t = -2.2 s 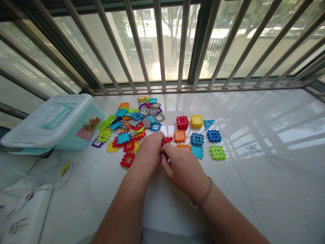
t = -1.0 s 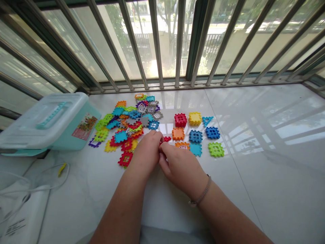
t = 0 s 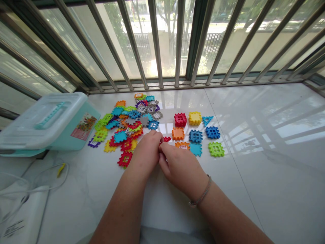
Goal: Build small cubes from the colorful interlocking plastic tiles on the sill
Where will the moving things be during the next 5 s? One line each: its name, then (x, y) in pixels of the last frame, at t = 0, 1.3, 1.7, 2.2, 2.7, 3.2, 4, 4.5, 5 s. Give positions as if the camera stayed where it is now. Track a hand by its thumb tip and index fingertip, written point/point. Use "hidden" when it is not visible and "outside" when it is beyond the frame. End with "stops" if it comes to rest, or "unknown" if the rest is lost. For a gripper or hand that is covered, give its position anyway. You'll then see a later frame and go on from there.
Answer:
red triangular tile: (166, 139) (165, 134) (166, 130) (167, 130) (166, 130) stops
left hand: (159, 145)/(163, 147) (156, 143)/(161, 141) (158, 141)/(161, 139) (161, 137)/(161, 140) stops
right hand: (162, 155)/(161, 155) (162, 153)/(161, 154) (163, 149)/(162, 146) (163, 152)/(162, 153) (161, 152)/(161, 154) (159, 154)/(160, 157) (160, 151)/(162, 152) (160, 151)/(162, 155) (161, 152)/(159, 152)

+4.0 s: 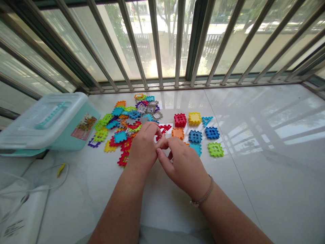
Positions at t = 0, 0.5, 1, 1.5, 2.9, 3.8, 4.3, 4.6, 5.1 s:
red triangular tile: (165, 128) (165, 128) (165, 128) (165, 129) (161, 129) (171, 134) (194, 121) (186, 124) (176, 130)
left hand: (160, 134)/(159, 138) (160, 134)/(160, 138) (160, 135)/(160, 138) (160, 135)/(160, 139) (160, 134)/(158, 129) (168, 139)/(169, 132) (153, 140)/(151, 135) (156, 137)/(155, 135) (173, 137)/(167, 130)
right hand: (160, 151)/(162, 152) (160, 152)/(161, 155) (160, 152)/(159, 152) (160, 154)/(160, 156) (181, 134)/(177, 133) (176, 137)/(176, 132) (197, 125)/(199, 123) (191, 129)/(192, 126) (184, 133)/(185, 129)

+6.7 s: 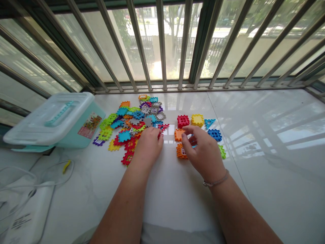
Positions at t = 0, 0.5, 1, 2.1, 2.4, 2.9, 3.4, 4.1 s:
red triangular tile: (162, 127) (163, 129) (162, 131) (162, 132) (165, 139) stops
red triangular tile: (159, 136) (159, 136) (159, 137) (168, 173) (168, 173) (168, 173) (166, 161) (166, 151)
left hand: (161, 135)/(163, 134) (155, 142)/(158, 137) (157, 142)/(159, 138) (161, 138)/(162, 135) (165, 141)/(165, 142) (169, 171)/(165, 155) (166, 156)/(166, 157) (166, 154)/(166, 152)
right hand: (184, 136)/(183, 130) (183, 137)/(181, 135) (183, 138)/(180, 136) (183, 138)/(180, 138) stops

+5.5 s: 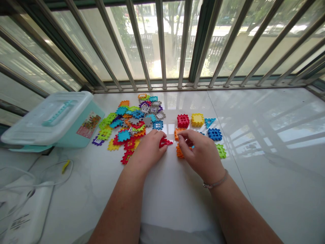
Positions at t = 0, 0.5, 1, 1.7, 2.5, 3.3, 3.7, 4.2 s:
red triangular tile: (166, 142) (165, 141) (166, 141) (166, 136) stops
red triangular tile: (165, 144) (164, 143) (165, 143) (165, 138) stops
left hand: (165, 144)/(167, 140) (166, 143)/(166, 139) (168, 141)/(161, 147) (169, 143)/(166, 140) (168, 144)/(164, 145) (166, 145)/(165, 143) stops
right hand: (182, 138)/(178, 139) (180, 139)/(178, 140) (179, 139)/(177, 141) (176, 141)/(176, 144) (173, 145)/(172, 146) stops

